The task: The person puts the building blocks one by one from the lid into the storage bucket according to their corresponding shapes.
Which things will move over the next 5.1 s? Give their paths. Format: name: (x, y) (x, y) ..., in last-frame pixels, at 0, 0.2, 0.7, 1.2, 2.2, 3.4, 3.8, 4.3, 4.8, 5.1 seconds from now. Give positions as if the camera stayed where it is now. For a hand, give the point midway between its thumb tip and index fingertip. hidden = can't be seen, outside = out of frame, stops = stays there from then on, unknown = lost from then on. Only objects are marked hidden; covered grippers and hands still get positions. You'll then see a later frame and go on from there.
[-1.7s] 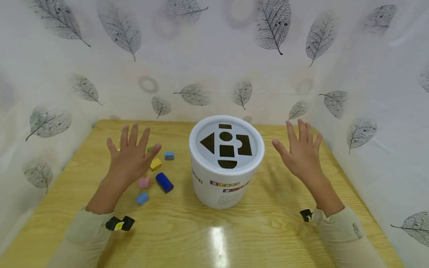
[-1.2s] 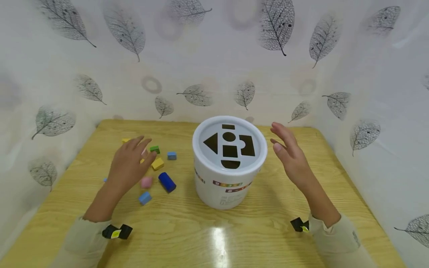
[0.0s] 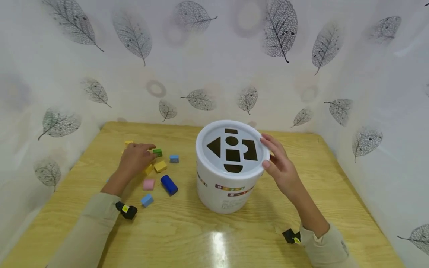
green rectangular block: (158, 153) (158, 153) (158, 151) (163, 142) (190, 120) (233, 127) (233, 128) hidden hidden hidden
left hand: (155, 151) (156, 152) (156, 150) (161, 142) (188, 120) (231, 125) (231, 126) (229, 125) (207, 123) (192, 128)

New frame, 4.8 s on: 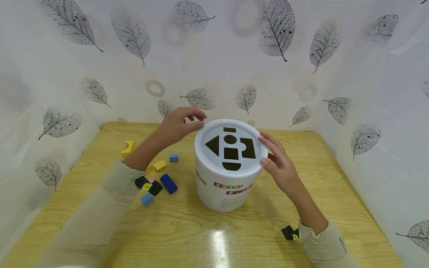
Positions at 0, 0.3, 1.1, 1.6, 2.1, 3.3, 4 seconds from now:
light blue rectangular block: (174, 159) (174, 159) (174, 159) (174, 159) (174, 158) (179, 139) (198, 119)
left hand: (206, 122) (190, 127) (175, 150) (172, 154) (172, 157) (179, 138) (198, 118)

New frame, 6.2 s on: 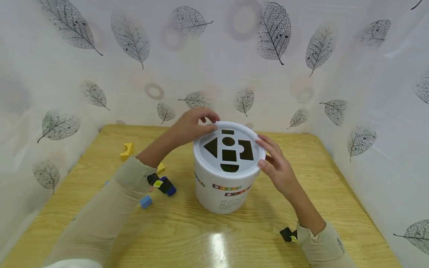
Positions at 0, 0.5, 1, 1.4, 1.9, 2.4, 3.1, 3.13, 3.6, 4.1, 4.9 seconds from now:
yellow half-round block: (160, 168) (160, 168) (160, 168) (160, 168) (160, 168) (160, 168) (160, 168) (160, 168) (157, 169) (156, 167) (156, 161)
left hand: (218, 125) (196, 127) (180, 142) (168, 152) (160, 162) (159, 167) (160, 168) (160, 168) (160, 168) (159, 167) (158, 161)

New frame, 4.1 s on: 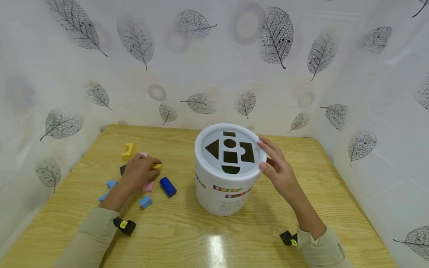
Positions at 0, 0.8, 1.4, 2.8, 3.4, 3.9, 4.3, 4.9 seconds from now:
yellow half-round block: (158, 167) (158, 161) (167, 152) (230, 163) (231, 166) hidden hidden hidden
left hand: (160, 168) (159, 162) (169, 152) (230, 164) (234, 167) (218, 161) (190, 155) (173, 176)

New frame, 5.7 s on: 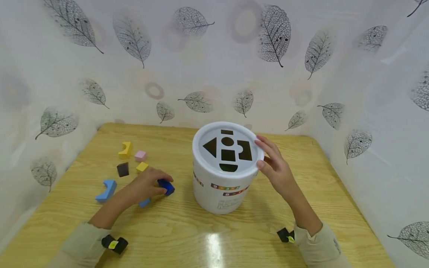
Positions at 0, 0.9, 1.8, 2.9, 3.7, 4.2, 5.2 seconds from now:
dark blue cylinder block: (166, 187) (173, 189) (172, 176) (185, 145) (223, 134) (228, 136) hidden
left hand: (169, 187) (176, 191) (177, 173) (187, 143) (225, 130) (229, 133) (213, 132)

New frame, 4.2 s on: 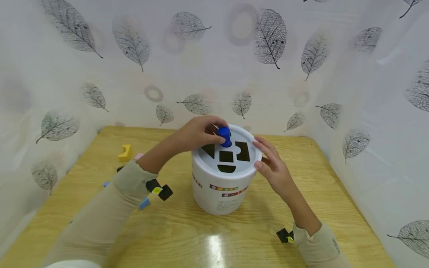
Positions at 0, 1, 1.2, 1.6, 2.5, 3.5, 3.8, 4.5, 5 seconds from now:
yellow cube block: (141, 171) (141, 171) (141, 171) (141, 171) (141, 171) (141, 171) (142, 171) (143, 170) (147, 163)
left hand: (226, 135) (211, 134) (197, 133) (168, 141) (140, 165) (142, 168) (143, 169) (145, 168) (150, 160)

